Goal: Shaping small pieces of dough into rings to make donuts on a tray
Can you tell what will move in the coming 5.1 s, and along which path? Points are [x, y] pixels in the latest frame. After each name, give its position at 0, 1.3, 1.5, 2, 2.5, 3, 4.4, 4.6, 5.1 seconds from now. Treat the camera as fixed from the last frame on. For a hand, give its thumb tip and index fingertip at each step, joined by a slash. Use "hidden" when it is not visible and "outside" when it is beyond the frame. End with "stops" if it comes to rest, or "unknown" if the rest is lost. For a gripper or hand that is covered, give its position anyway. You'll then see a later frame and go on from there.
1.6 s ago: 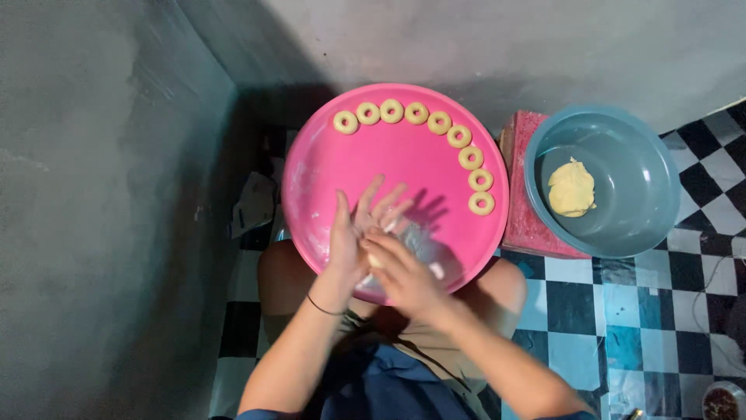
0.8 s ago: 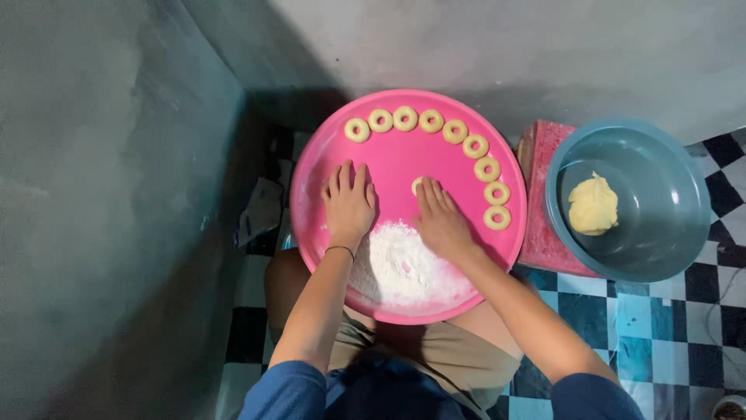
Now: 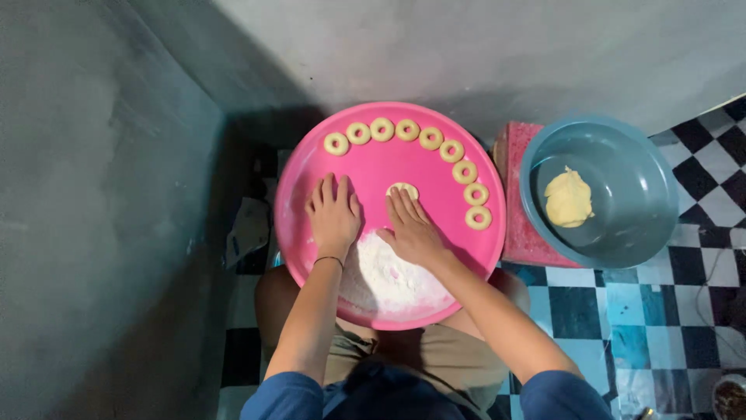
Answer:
right hand: [379, 231]/[387, 198] [395, 226]/[397, 198] [409, 211]/[399, 194] [414, 213]/[403, 198] [406, 212]/[391, 188] [417, 208]/[410, 182] [406, 236]/[410, 204] [398, 224]/[389, 197] [426, 227]/[415, 205]

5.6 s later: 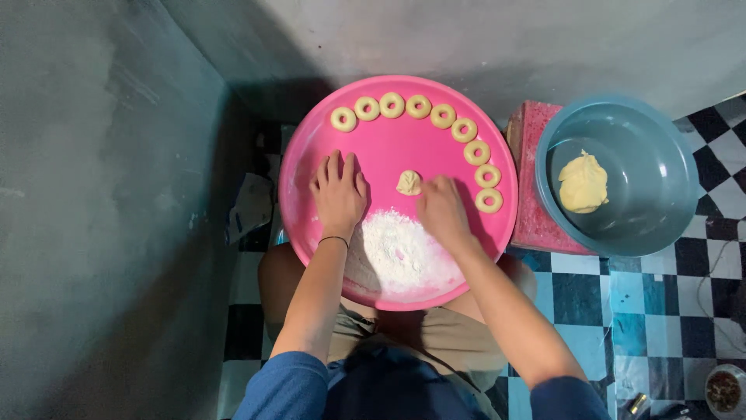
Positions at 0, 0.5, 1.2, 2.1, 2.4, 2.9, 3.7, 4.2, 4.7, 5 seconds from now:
right hand: [418, 203]/[414, 188] [412, 198]/[408, 180] [414, 189]/[420, 173] [413, 199]/[412, 170] [408, 194]/[402, 174] [406, 186]/[402, 168] [410, 203]/[392, 181] [409, 205]/[402, 184] [403, 198]/[400, 177] [410, 175]/[411, 154]

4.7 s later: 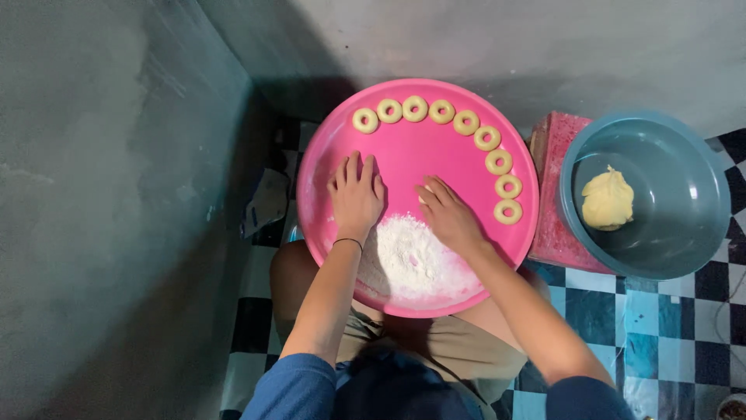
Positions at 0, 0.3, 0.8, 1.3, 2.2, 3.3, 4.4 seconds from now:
small pale dough ball: [427, 194] [430, 191] [435, 186] [433, 185] [429, 182] [436, 178] [421, 183]
right hand: [420, 204]/[419, 183] [429, 181]/[432, 160] [429, 194]/[432, 169] [422, 204]/[418, 181] [418, 198]/[416, 175] [426, 186]/[429, 164] [412, 191]/[410, 171]

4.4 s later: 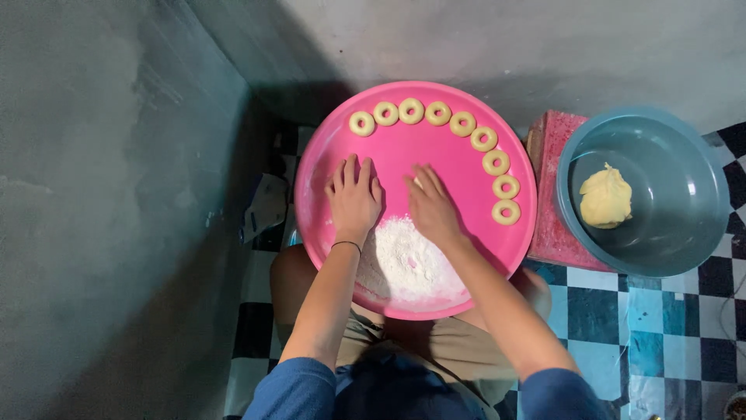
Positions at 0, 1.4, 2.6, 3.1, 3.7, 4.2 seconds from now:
small pale dough ball: [420, 183] [428, 185] hidden [417, 184] [428, 179] [431, 170]
right hand: [411, 191]/[408, 171] [424, 199]/[416, 182] [411, 190]/[408, 169] [418, 200]/[409, 179] [423, 188]/[422, 171] [420, 177]/[424, 159]

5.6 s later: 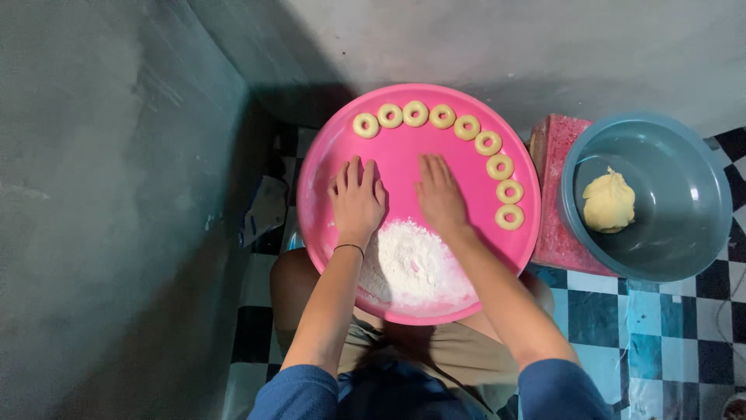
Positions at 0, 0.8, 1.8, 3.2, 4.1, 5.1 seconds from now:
small pale dough ball: hidden [445, 176] [430, 186] [446, 165] [425, 185] [428, 185]
right hand: [415, 187]/[419, 161] [438, 186]/[437, 172] [427, 192]/[427, 165] [433, 178]/[440, 152] [424, 194]/[425, 167] [422, 185]/[425, 162]

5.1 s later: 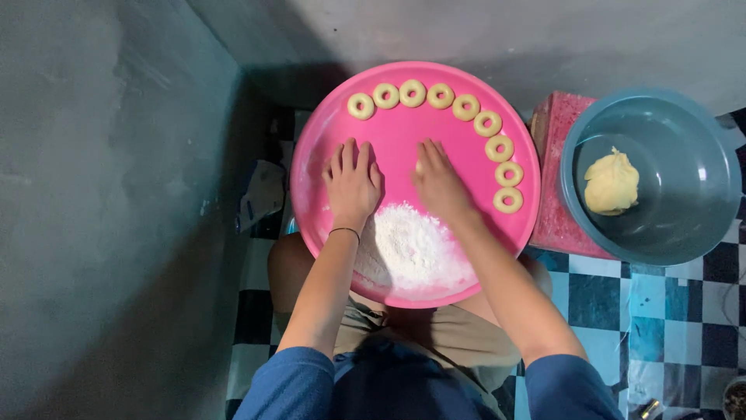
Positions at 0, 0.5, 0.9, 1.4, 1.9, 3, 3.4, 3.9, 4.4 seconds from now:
small pale dough ball: [425, 167] [426, 167] [426, 169] [425, 172] [458, 141] [422, 171] [438, 168] [440, 169] [417, 172]
right hand: [418, 167]/[421, 143] [429, 175]/[424, 162] [417, 200]/[409, 178] [432, 158]/[443, 133] [436, 159]/[442, 141] [423, 162]/[432, 135] [449, 157]/[430, 147] [452, 158]/[438, 141] [417, 166]/[428, 144]

